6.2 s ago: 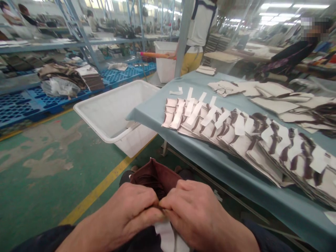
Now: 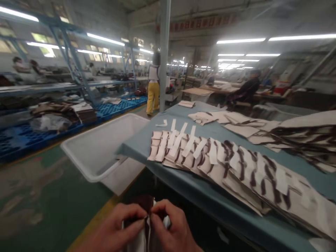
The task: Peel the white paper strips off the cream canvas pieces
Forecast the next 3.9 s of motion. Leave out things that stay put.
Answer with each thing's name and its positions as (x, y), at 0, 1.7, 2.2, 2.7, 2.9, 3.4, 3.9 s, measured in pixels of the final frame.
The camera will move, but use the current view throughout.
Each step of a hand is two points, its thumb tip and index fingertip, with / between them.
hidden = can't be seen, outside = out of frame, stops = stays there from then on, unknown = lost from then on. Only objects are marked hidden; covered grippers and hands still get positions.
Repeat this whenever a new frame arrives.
cream canvas pouch with maroon lining: (146, 228) (128, 237) (127, 244) outside outside outside outside
left hand: (143, 223)/(145, 228) (117, 248)/outside (122, 241)/outside (112, 248)/outside (108, 251)/outside (120, 233)/(117, 251) (124, 240)/(136, 247)
right hand: (151, 217)/(150, 219) (148, 223)/(145, 216) (124, 239)/(130, 234) (127, 238)/(126, 243) (130, 239)/(128, 246) (137, 230)/(134, 234) (142, 244)/(144, 245)

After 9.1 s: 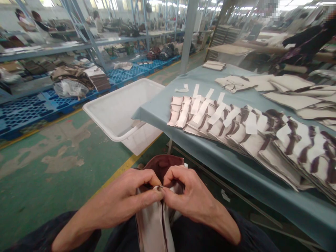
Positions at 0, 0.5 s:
left hand: (160, 188)/(154, 200) (153, 193)/(153, 200)

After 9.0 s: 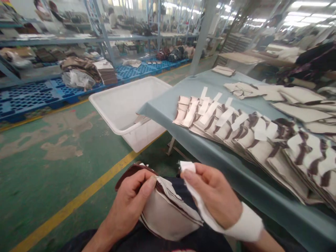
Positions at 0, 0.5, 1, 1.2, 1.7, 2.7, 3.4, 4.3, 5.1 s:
cream canvas pouch with maroon lining: (163, 203) (166, 206) (165, 212) (163, 213) (159, 210) (162, 213) (163, 212) (162, 205) (163, 201)
white paper strip: hidden (185, 220) (186, 227) (181, 232) (180, 230) (180, 219) (179, 219) (179, 219) (177, 216)
left hand: (155, 178)/(155, 193) (166, 178)/(164, 194) (165, 185)/(163, 203) (165, 184)/(162, 202) (160, 184)/(159, 203) (164, 198)/(174, 200) (164, 196)/(170, 200) (161, 194)/(166, 199) (167, 193)/(173, 200)

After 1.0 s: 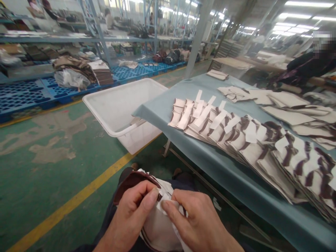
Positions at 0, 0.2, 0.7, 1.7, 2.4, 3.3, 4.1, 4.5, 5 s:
cream canvas pouch with maroon lining: (156, 217) (155, 217) (150, 215) (154, 218) (155, 217) (154, 210) (155, 205) (165, 199) (164, 195)
white paper strip: (177, 231) (173, 236) (172, 235) (171, 223) (171, 224) (171, 223) (169, 220) (166, 228) (162, 221)
left hand: (157, 189)/(155, 207) (157, 188)/(154, 206) (152, 188)/(151, 207) (156, 202)/(166, 204) (156, 200)/(163, 204) (154, 198)/(158, 203) (160, 197)/(165, 204) (159, 197)/(167, 206) (151, 195)/(162, 202)
right hand: (165, 200)/(176, 217) (165, 199)/(167, 202) (165, 205)/(167, 215) (163, 199)/(164, 208) (163, 194)/(162, 201) (159, 194)/(163, 199) unknown

